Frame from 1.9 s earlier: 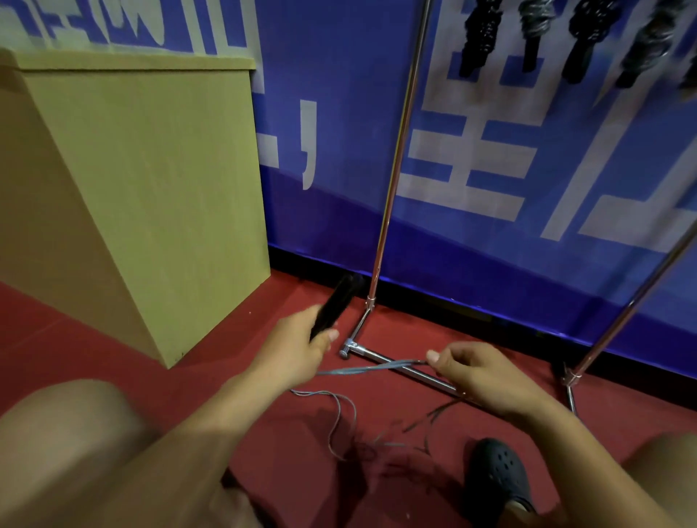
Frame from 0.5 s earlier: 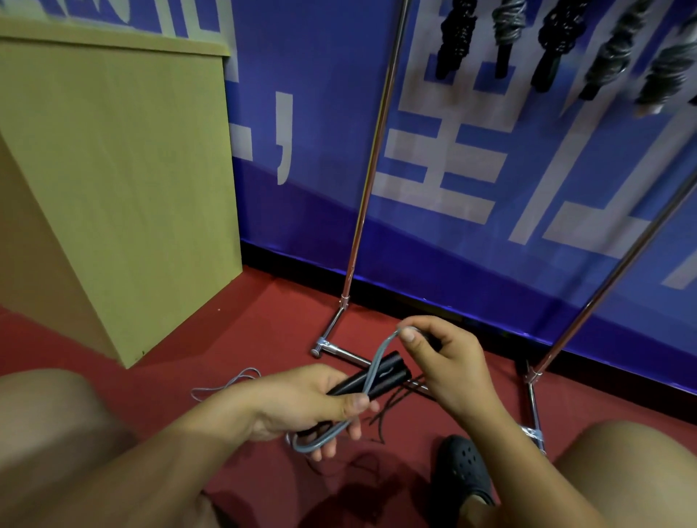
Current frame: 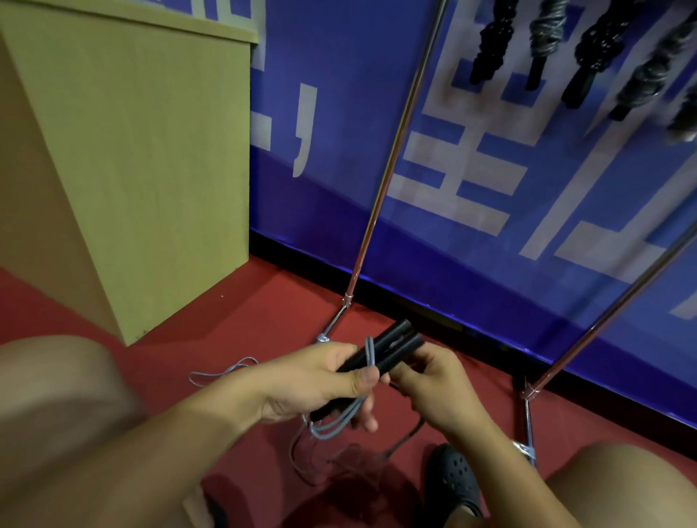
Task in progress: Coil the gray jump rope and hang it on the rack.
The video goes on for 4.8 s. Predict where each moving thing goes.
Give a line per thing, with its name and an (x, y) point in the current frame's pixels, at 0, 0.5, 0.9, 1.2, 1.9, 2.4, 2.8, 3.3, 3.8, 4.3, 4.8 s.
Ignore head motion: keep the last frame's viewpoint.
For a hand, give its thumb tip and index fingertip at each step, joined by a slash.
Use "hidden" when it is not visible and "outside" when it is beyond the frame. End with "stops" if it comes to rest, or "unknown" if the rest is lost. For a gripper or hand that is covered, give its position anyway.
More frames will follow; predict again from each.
gray jump rope with black handles: (365, 363) (348, 323) (351, 334) (352, 337) (345, 350) (373, 388) (381, 413) (381, 346) (352, 314) (340, 307) (338, 307)
left hand: (382, 373)/(388, 380) (362, 327)/(357, 340) (363, 345)/(351, 349) (363, 345)/(353, 347) (354, 364)/(344, 351) (380, 406)/(379, 383) (386, 434)/(375, 409) (384, 356)/(392, 359) (362, 329)/(357, 339) (348, 319)/(346, 328) (343, 320)/(342, 326)
right hand: (381, 360)/(380, 367) (392, 341)/(382, 349) (381, 357)/(382, 378) (377, 360)/(388, 381) (376, 357)/(382, 385) (394, 348)/(386, 369) (382, 367)/(392, 371) (386, 356)/(386, 377) (391, 337)/(393, 367) (386, 351)/(395, 373) (402, 344)/(399, 359)

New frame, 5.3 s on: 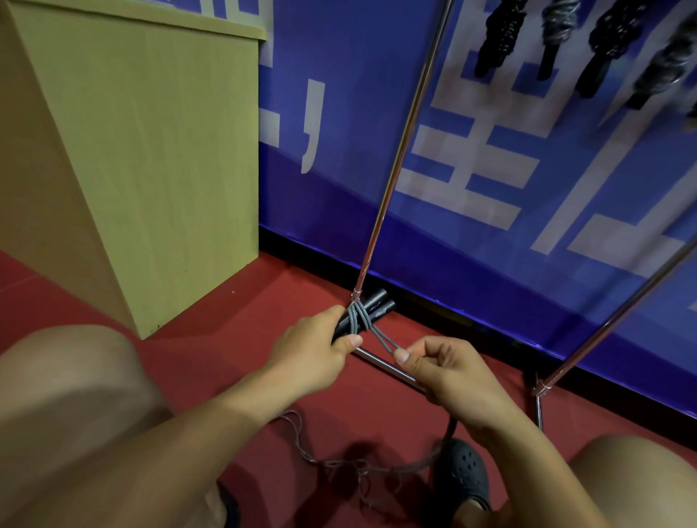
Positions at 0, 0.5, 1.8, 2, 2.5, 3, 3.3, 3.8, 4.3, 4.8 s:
gray jump rope with black handles: (354, 318) (369, 374) (390, 337) (375, 319) (357, 316) (347, 314) (352, 345) (384, 393) (399, 400) (412, 375)
left hand: (358, 331)/(351, 325) (368, 390)/(359, 378) (393, 360)/(399, 354) (379, 340)/(386, 335) (355, 332)/(360, 332) (350, 330)/(345, 321) (349, 355)/(346, 334) (373, 397)/(378, 380) (382, 412)/(400, 378) (396, 390)/(402, 358)
right hand: (392, 351)/(408, 372) (396, 348)/(387, 375) (405, 344)/(395, 351) (400, 341)/(396, 343) (392, 355)/(395, 378) (386, 372)/(400, 387) (394, 360)/(401, 377) (404, 346)/(407, 366) (411, 337)/(410, 357) (390, 357)/(384, 357)

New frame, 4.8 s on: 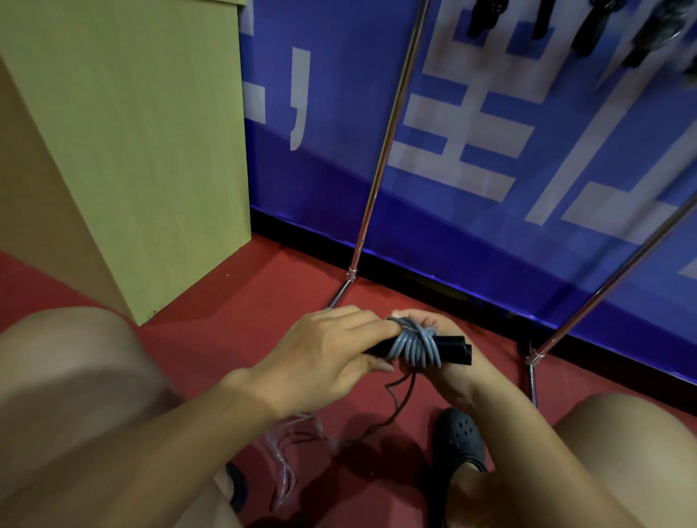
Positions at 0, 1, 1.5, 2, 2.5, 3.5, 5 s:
gray jump rope with black handles: (408, 345) (352, 267) (344, 280) (350, 287) (367, 330) (392, 313) (349, 283)
left hand: (393, 360)/(398, 329) (343, 287)/(338, 266) (337, 295)/(329, 283) (343, 299)/(334, 296) (361, 344)/(357, 325) (373, 339)/(394, 316) (337, 298)/(335, 291)
right hand: (386, 329)/(380, 329) (380, 324)/(382, 329) (372, 337)/(378, 345) (374, 338)/(385, 355) (389, 317)/(379, 322) (407, 325)/(405, 324) (370, 331)/(361, 333)

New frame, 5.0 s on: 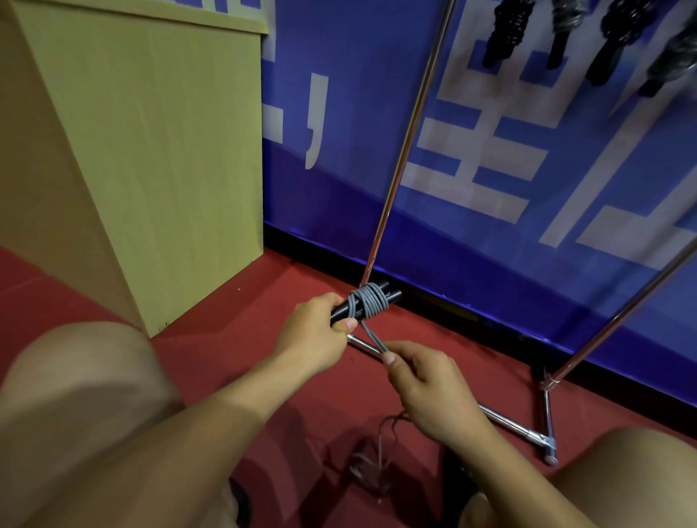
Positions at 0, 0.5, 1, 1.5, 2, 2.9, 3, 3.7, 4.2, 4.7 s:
gray jump rope with black handles: (364, 303) (355, 307) (374, 339) (396, 378) (409, 384) (410, 325) (402, 319) (376, 305) (384, 313) (396, 360)
left hand: (351, 318)/(349, 310) (342, 316)/(338, 309) (360, 349)/(359, 333) (377, 384)/(387, 364) (387, 381)/(402, 360) (394, 346)/(400, 337) (386, 342)/(386, 334) (363, 324)/(354, 318) (371, 329)/(360, 315) (391, 371)/(390, 349)
right hand: (385, 353)/(375, 355) (387, 359)/(388, 371) (399, 347)/(400, 356) (412, 340)/(413, 356) (416, 336)/(416, 342) (403, 348)/(403, 358) (396, 348)/(399, 356) (392, 360)/(398, 367) (397, 353)/(418, 368) (404, 345)/(427, 353)

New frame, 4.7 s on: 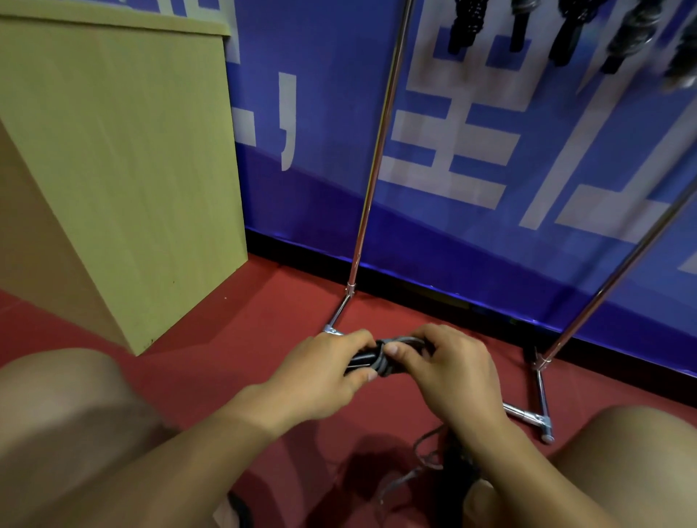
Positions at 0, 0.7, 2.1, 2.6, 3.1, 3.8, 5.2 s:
gray jump rope with black handles: (381, 358) (421, 389) (365, 306) (368, 308) (367, 341) (396, 394) (378, 309)
left hand: (377, 369)/(375, 347) (389, 391)/(395, 378) (343, 331)/(347, 325) (346, 327)/(342, 323) (351, 352)/(345, 340) (376, 391)/(375, 377) (359, 330)/(351, 327)
right hand: (387, 343)/(412, 348) (419, 325)/(411, 327) (380, 349)/(373, 357) (382, 356)/(378, 370) (402, 342)/(402, 360) (405, 342)/(403, 362) (370, 356)/(372, 389)

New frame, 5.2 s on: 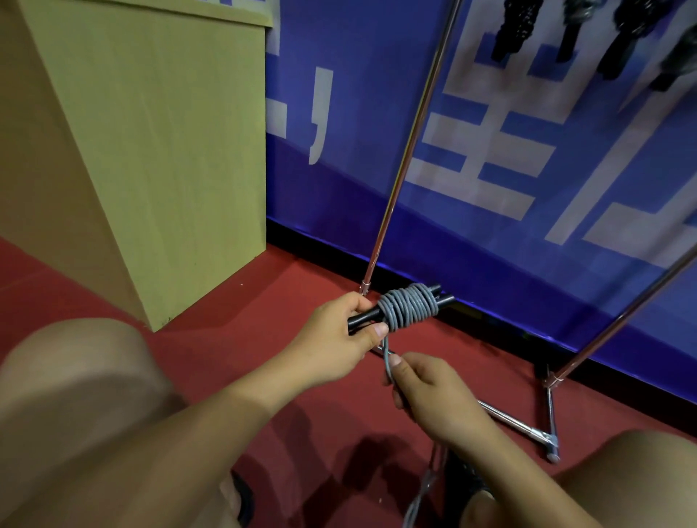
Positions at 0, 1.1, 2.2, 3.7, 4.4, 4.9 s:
gray jump rope with black handles: (402, 308) (390, 358) (435, 327) (398, 376) (441, 383) (412, 330)
left hand: (381, 327)/(374, 323) (375, 354)/(376, 338) (398, 336)/(398, 331) (384, 363)/(391, 356) (406, 356)/(406, 353) (384, 334)/(382, 331)
right hand: (389, 354)/(388, 386) (417, 345)/(423, 358) (405, 349)/(403, 367) (400, 359)/(408, 362) (421, 342)/(418, 352) (374, 364)/(376, 378)

